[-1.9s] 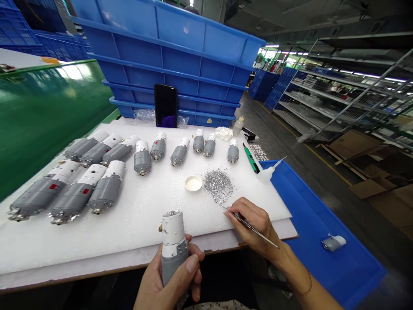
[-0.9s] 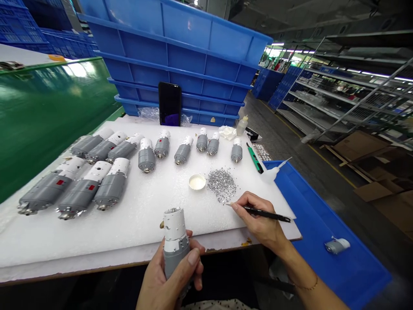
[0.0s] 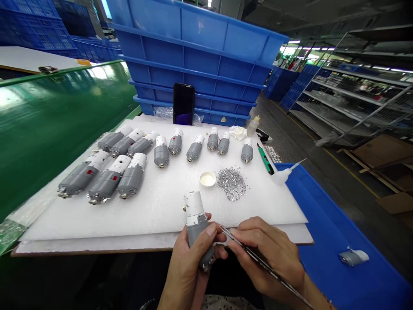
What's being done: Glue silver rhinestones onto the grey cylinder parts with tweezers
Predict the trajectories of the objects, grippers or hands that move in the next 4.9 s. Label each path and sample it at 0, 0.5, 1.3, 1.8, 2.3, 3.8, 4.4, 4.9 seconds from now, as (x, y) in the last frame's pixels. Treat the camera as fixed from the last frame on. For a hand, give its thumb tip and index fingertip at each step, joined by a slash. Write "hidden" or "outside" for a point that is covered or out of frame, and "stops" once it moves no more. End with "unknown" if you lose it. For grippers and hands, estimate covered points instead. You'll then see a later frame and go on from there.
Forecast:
grey and white cylinder part: (199, 230) (196, 237) (195, 239) (193, 240) (185, 233) (188, 241) (201, 249) (200, 250)
black tweezers: (266, 267) (273, 271) (266, 250) (263, 254) (249, 211) (243, 198) (257, 218) (251, 222)
left hand: (217, 223)/(213, 217) (209, 234)/(209, 226) (209, 238)/(213, 228) (208, 237)/(210, 227) (199, 227)/(201, 222) (188, 227)/(206, 223) (211, 239)/(220, 238) (218, 238)/(206, 235)
right hand: (237, 240)/(230, 240) (229, 253)/(225, 255) (224, 254)/(229, 260) (221, 251)/(225, 258) (214, 212)/(226, 221) (226, 194)/(238, 210) (235, 209)/(240, 228) (228, 212)/(233, 231)

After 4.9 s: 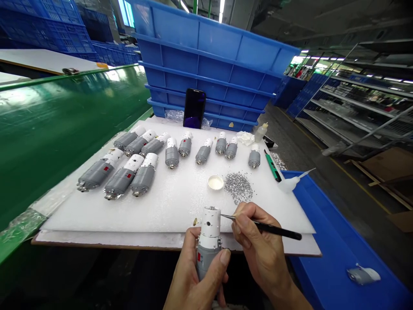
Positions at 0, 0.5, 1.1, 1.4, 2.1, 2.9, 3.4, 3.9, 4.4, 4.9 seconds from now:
grey and white cylinder part: (209, 251) (209, 252) (209, 251) (205, 250) (204, 249) (194, 245) (197, 245) (197, 245) (195, 244) (192, 232)
black tweezers: (261, 226) (260, 226) (260, 226) (261, 228) (257, 228) (269, 212) (269, 219) (262, 232) (274, 213) (260, 229)
left hand: (228, 241)/(214, 237) (226, 241)/(215, 237) (226, 242)/(211, 239) (220, 238)/(205, 237) (218, 238)/(205, 241) (215, 236)/(209, 233) (221, 237)/(211, 232) (218, 240)/(211, 235) (216, 235)/(210, 232) (208, 220)/(209, 218)
right hand: (238, 215)/(243, 234) (238, 215)/(241, 233) (235, 215)/(240, 232) (235, 216)/(240, 234) (232, 216)/(237, 233) (243, 200)/(247, 210) (245, 206)/(248, 214) (246, 215)/(241, 217) (247, 205)/(251, 214) (229, 224)/(234, 232)

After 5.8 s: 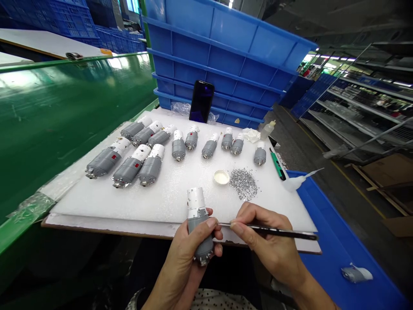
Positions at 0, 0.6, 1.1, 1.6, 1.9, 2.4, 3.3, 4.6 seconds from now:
grey and white cylinder part: (199, 226) (201, 236) (204, 239) (219, 241) (220, 241) (216, 240) (213, 238) (212, 236)
black tweezers: (268, 231) (235, 170) (275, 197) (284, 228) (284, 228) (281, 230) (271, 225) (279, 217)
left hand: (215, 216)/(216, 218) (207, 223)/(215, 221) (202, 225)/(219, 223) (215, 230)/(228, 226) (217, 230)/(228, 222) (220, 232)/(221, 222) (218, 231)/(216, 218) (215, 221)/(222, 224)
right hand: (234, 221)/(241, 233) (219, 173)/(225, 181) (235, 187)/(245, 203) (245, 207)/(250, 227) (243, 206)/(249, 226) (241, 209)/(247, 228) (234, 208)/(239, 223) (254, 205)/(257, 211)

